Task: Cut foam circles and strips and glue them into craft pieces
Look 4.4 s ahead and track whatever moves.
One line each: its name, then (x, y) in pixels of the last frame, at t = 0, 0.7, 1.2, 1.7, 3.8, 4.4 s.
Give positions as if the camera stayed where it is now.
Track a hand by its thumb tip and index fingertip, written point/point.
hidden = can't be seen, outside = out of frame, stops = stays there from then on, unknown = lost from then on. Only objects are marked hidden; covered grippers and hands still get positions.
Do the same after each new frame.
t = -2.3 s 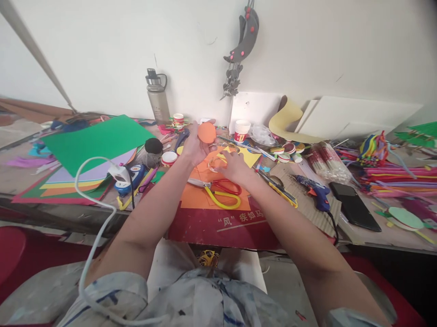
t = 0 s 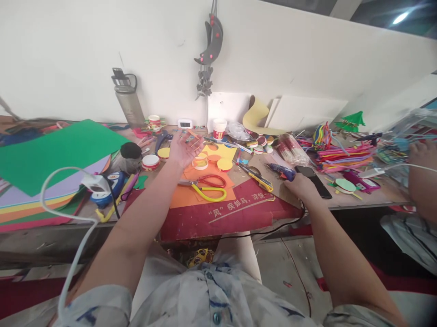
blue hot glue gun: (285, 173) (300, 165) (271, 151) (227, 144) (199, 133) (207, 136)
orange foam circle: (192, 141) (200, 151) hidden hidden hidden hidden
left hand: (184, 128)/(192, 132) (207, 147)/(205, 146) (217, 166)/(215, 166) (229, 151)/(228, 159) (212, 144)/(214, 147) (219, 146)/(219, 148)
right hand: (286, 181)/(293, 181) (293, 174)/(298, 172) (263, 162)/(267, 157) unknown

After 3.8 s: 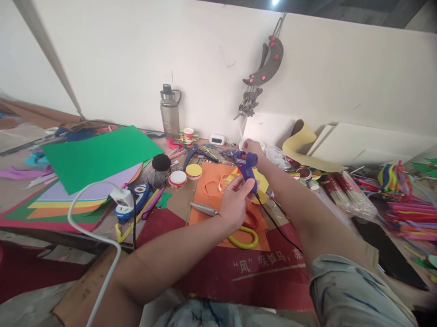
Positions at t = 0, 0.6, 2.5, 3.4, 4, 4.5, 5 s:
blue hot glue gun: (247, 165) (253, 167) (275, 163) (288, 169) (282, 178) (273, 178) (274, 178)
orange foam circle: hidden hidden hidden (243, 202) (238, 165) (243, 171) (243, 171)
long translucent glue stick: hidden (351, 174) (371, 177) (372, 208) (372, 212) (366, 215) (364, 221)
left hand: (257, 178)/(253, 177) (266, 182)/(260, 179) (276, 197)/(273, 193) (237, 202)/(230, 199) (240, 166)/(238, 163) (247, 172)/(244, 170) (248, 171)/(245, 168)
right hand: (243, 148)/(241, 149) (318, 165)/(312, 167) (267, 169)/(265, 172) (275, 177)/(275, 172) (269, 183)/(268, 179) (263, 186)/(261, 176) (263, 185)/(262, 178)

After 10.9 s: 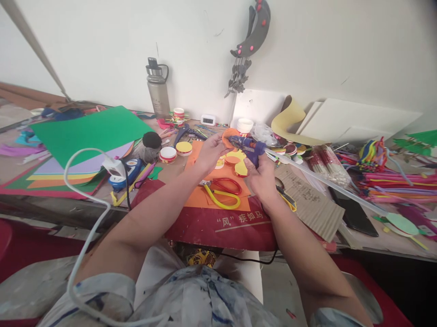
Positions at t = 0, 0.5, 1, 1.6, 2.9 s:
blue hot glue gun: (253, 149) (255, 149) (251, 150) (262, 148) hidden
orange foam circle: (231, 138) (224, 131) (229, 136) stops
left hand: (234, 142)/(232, 136) (227, 137)/(224, 130) (232, 139)/(231, 134) (229, 137)/(226, 132) (229, 137)/(227, 132)
right hand: (243, 157)/(244, 153) (245, 156)/(248, 153) (242, 159)/(244, 157) (250, 155)/(252, 148) unknown

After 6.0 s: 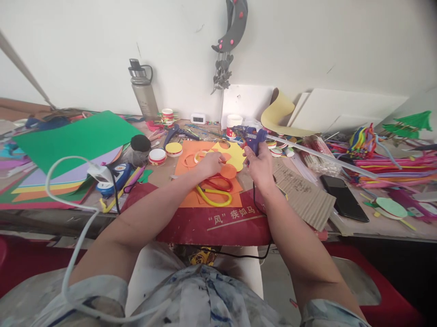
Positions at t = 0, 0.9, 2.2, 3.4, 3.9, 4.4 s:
blue hot glue gun: (255, 141) hidden (239, 146) (251, 142) (247, 145) (236, 146)
orange foam circle: (228, 171) (212, 136) (213, 130) (218, 134) (213, 129) (216, 130)
long translucent glue stick: (321, 156) hidden (306, 170) (315, 170) (311, 171) (305, 171)
left hand: (222, 168)/(225, 166) (207, 137)/(201, 139) (213, 132)/(213, 128) (218, 135)/(217, 133) (211, 131)/(210, 127) (213, 135)/(214, 130)

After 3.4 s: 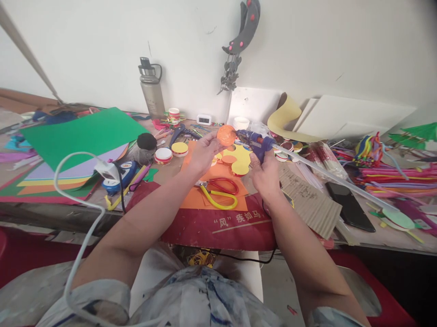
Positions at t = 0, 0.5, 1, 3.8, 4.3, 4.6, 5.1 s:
blue hot glue gun: (261, 145) (256, 148) (246, 149) (303, 187) stops
orange foam circle: (227, 135) (222, 130) (224, 131) (207, 131) (215, 136) (220, 138) (223, 140)
orange foam circle: (229, 159) (229, 159) (229, 159) (229, 159) (237, 138) (229, 139) (229, 139)
long translucent glue stick: (330, 177) (326, 178) (320, 178) (341, 202) stops
left hand: (227, 137)/(225, 135) (220, 132)/(219, 128) (221, 136)/(223, 132) (206, 134)/(204, 133) (213, 141)/(212, 139) (222, 142)/(222, 142) (225, 144)/(227, 141)
right hand: (250, 152)/(250, 144) (246, 155)/(247, 151) (238, 158)/(241, 160) (230, 159)/(235, 155) (235, 137)/(239, 141) (227, 137)/(238, 142) (226, 138)/(238, 144)

